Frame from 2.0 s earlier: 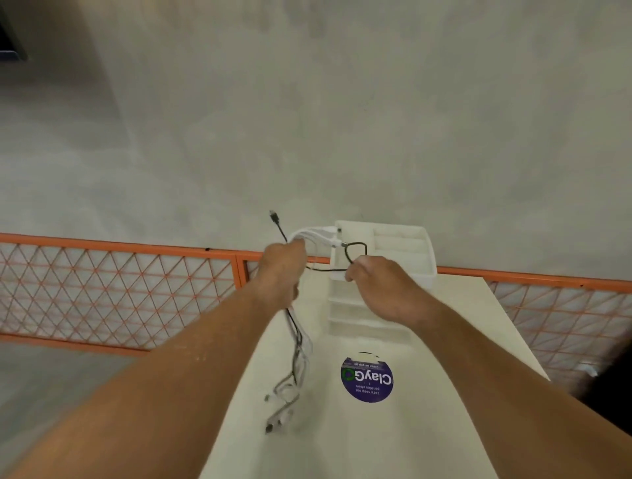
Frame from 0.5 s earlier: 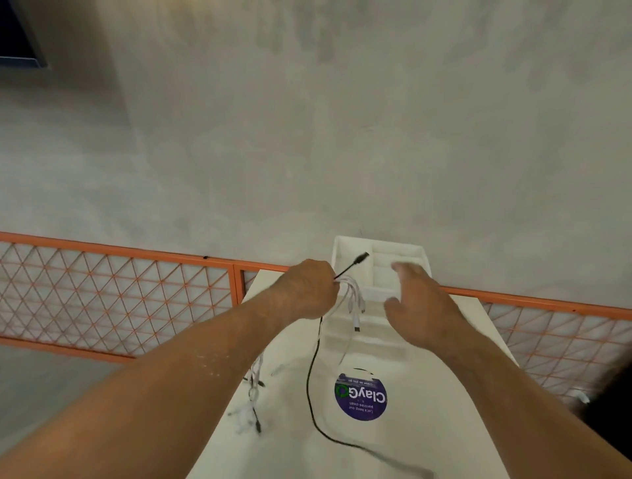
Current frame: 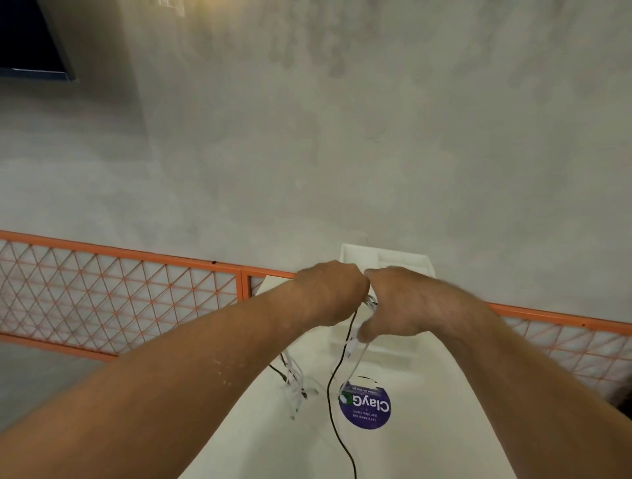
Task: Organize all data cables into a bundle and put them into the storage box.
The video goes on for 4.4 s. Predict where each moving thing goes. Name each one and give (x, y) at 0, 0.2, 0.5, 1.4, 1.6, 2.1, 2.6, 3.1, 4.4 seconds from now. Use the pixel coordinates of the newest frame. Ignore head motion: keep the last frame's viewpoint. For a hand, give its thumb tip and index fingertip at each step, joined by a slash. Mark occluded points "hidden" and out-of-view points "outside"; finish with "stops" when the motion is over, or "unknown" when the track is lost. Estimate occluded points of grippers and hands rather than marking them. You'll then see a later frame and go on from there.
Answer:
bundle of black and white data cables: (361, 301) (366, 296) (367, 289) (370, 292) (371, 289) (367, 288) (385, 291) (375, 311) (357, 271)
left hand: (338, 288)/(343, 300) (347, 280)/(343, 290) (344, 275)/(341, 289) (358, 282)/(344, 283) (352, 276)/(344, 280) (338, 277)/(323, 286) (309, 268)/(296, 275) (342, 272)/(327, 275) (267, 247)/(255, 261)
right hand: (359, 334)/(372, 307) (366, 302)/(357, 295) (362, 288)/(362, 295) (360, 330)/(363, 286) (372, 292)/(362, 301) (400, 289)/(397, 292) (460, 301)/(459, 310) (364, 352)/(385, 288) (430, 283)/(451, 299)

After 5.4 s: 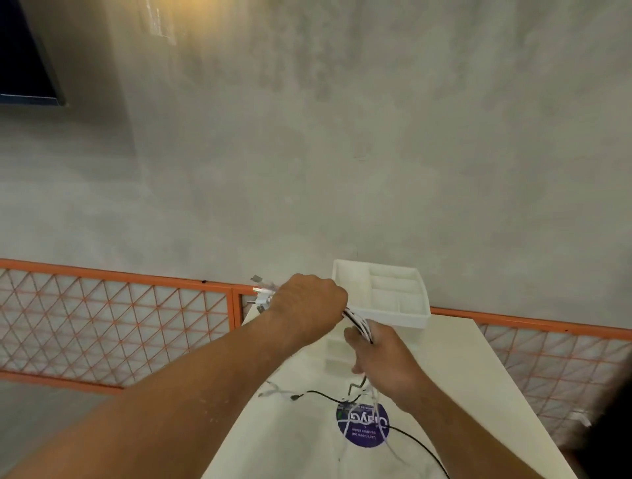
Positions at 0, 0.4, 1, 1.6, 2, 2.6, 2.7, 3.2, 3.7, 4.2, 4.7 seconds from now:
bundle of black and white data cables: (359, 325) (356, 305) (379, 319) (354, 316) (379, 300) (357, 337) (349, 325) (325, 331) (319, 326) (338, 349) (351, 334)
left hand: (328, 295)/(325, 300) (324, 323)/(302, 344) (373, 332)/(347, 348) (322, 306)/(301, 317) (390, 320)/(357, 334) (376, 256)/(353, 277) (352, 240)/(336, 261) (320, 230)/(326, 254) (304, 242)/(307, 251) (355, 285)/(343, 317) (369, 336)/(358, 368)
right hand: (346, 328)/(347, 344) (375, 283)/(388, 292) (376, 325)/(380, 293) (367, 316)/(367, 341) (383, 278)/(391, 306) (352, 333)/(346, 347) (347, 339)/(348, 360) (313, 375)/(322, 391) (332, 377)/(339, 385) (353, 354)/(368, 355) (372, 345)/(395, 351)

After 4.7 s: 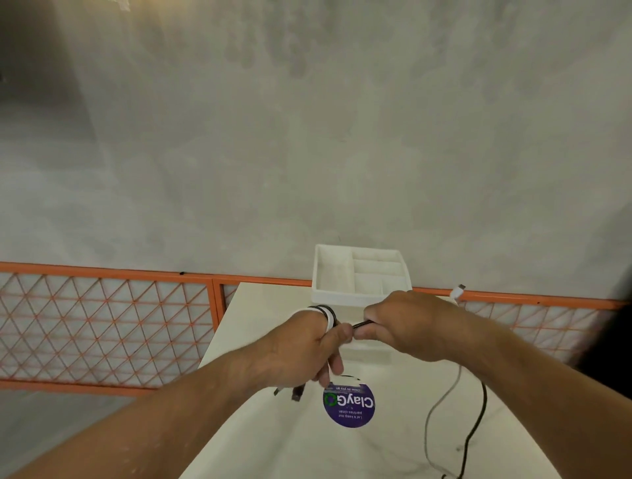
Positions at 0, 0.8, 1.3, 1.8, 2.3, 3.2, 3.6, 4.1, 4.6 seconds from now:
bundle of black and white data cables: (333, 321) (352, 326) (347, 327) (330, 325) (331, 317) (341, 295) (334, 300) (337, 293) (340, 286)
left hand: (351, 322)/(342, 354) (378, 340)/(331, 375) (366, 338)/(331, 353) (349, 289)/(319, 320) (332, 271)/(319, 307) (326, 241)/(321, 269) (348, 236)/(344, 266) (323, 225)/(306, 270) (307, 242)/(314, 271)
right hand: (355, 331)/(379, 335) (365, 318)/(344, 330) (366, 298)/(347, 317) (354, 292)/(350, 322) (355, 301)/(342, 294) (342, 280)/(336, 303) (338, 278)/(338, 308) (345, 277)/(334, 299) (354, 303)/(353, 313)

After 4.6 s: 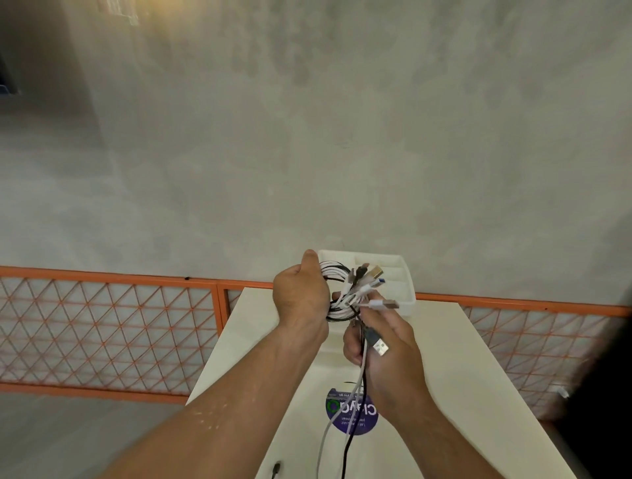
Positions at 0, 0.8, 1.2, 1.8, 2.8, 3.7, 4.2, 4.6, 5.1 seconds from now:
bundle of black and white data cables: (341, 292) (372, 277) (370, 287) (382, 284) (361, 336) (367, 276) (368, 284) (365, 282) (359, 283)
left hand: (308, 249)/(315, 278) (350, 247)/(357, 258) (373, 244)/(380, 269) (365, 252)/(382, 263) (354, 238)/(374, 315) (344, 261)/(345, 274) (362, 256)/(364, 263) (351, 258)/(357, 259) (334, 258)/(347, 259)
right hand: (354, 309)/(352, 319) (390, 267)/(386, 302) (379, 268)/(390, 299) (383, 286)/(372, 315) (363, 311)/(375, 304) (372, 273)/(376, 293) (375, 265)/(376, 269) (373, 276)/(366, 285) (383, 270)/(383, 278)

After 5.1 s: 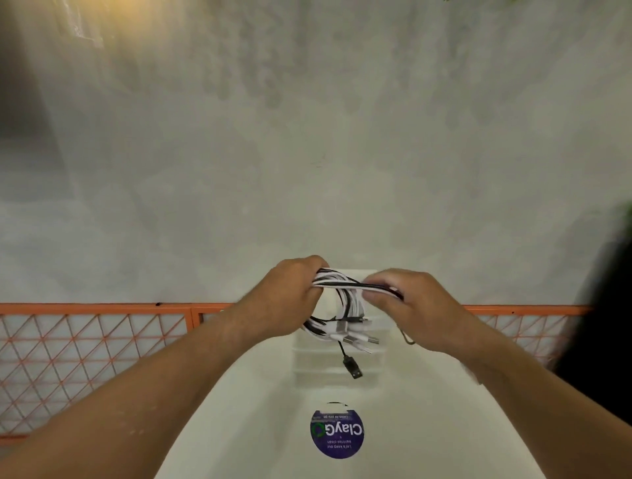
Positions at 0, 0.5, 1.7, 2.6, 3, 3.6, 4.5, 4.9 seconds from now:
bundle of black and white data cables: (339, 304) (348, 283) (355, 342) (362, 345) (361, 313) (372, 323) (344, 375) (327, 367)
left hand: (313, 280)/(325, 281) (324, 273)/(342, 275) (342, 341)/(377, 318) (362, 325)/(370, 308) (349, 290)/(364, 258) (361, 271)/(371, 273) (360, 353)/(367, 354) (337, 345)/(339, 350)
right hand: (361, 290)/(362, 298) (368, 314)/(360, 329) (345, 313)/(355, 322) (372, 296)/(352, 311) (375, 284)/(358, 265) (355, 332)/(352, 282) (335, 396)/(328, 366) (320, 390)/(313, 391)

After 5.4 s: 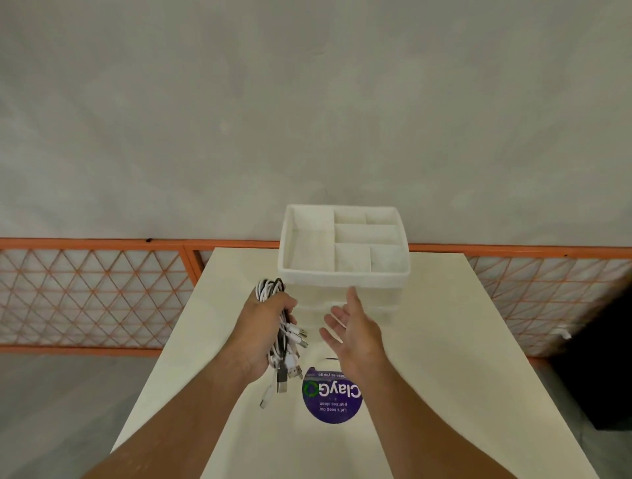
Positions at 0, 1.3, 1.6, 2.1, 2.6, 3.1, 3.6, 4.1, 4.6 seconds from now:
bundle of black and white data cables: (279, 326) (338, 302) (366, 309) (366, 320) (364, 314) (352, 321) (352, 301) stops
clear plastic storage box drawer: (341, 297) (343, 328) (345, 323) (345, 319) (345, 319) (346, 312) (346, 312) (348, 308) (348, 294)
left hand: (292, 304)/(290, 307) (357, 305)/(359, 285) (371, 323)/(373, 308) (386, 314)/(381, 303) (347, 303)/(350, 297) (326, 338)/(336, 325) (343, 338)/(342, 272) (342, 330)/(332, 265) (331, 302)/(326, 267)
right hand: (344, 289)/(336, 303) (345, 334)/(330, 350) (345, 339)/(333, 349) (342, 343)/(331, 353) (352, 335)/(342, 354) (366, 338)/(372, 320) (361, 340)/(362, 272) (364, 328)/(364, 264) (358, 305)/(362, 263)

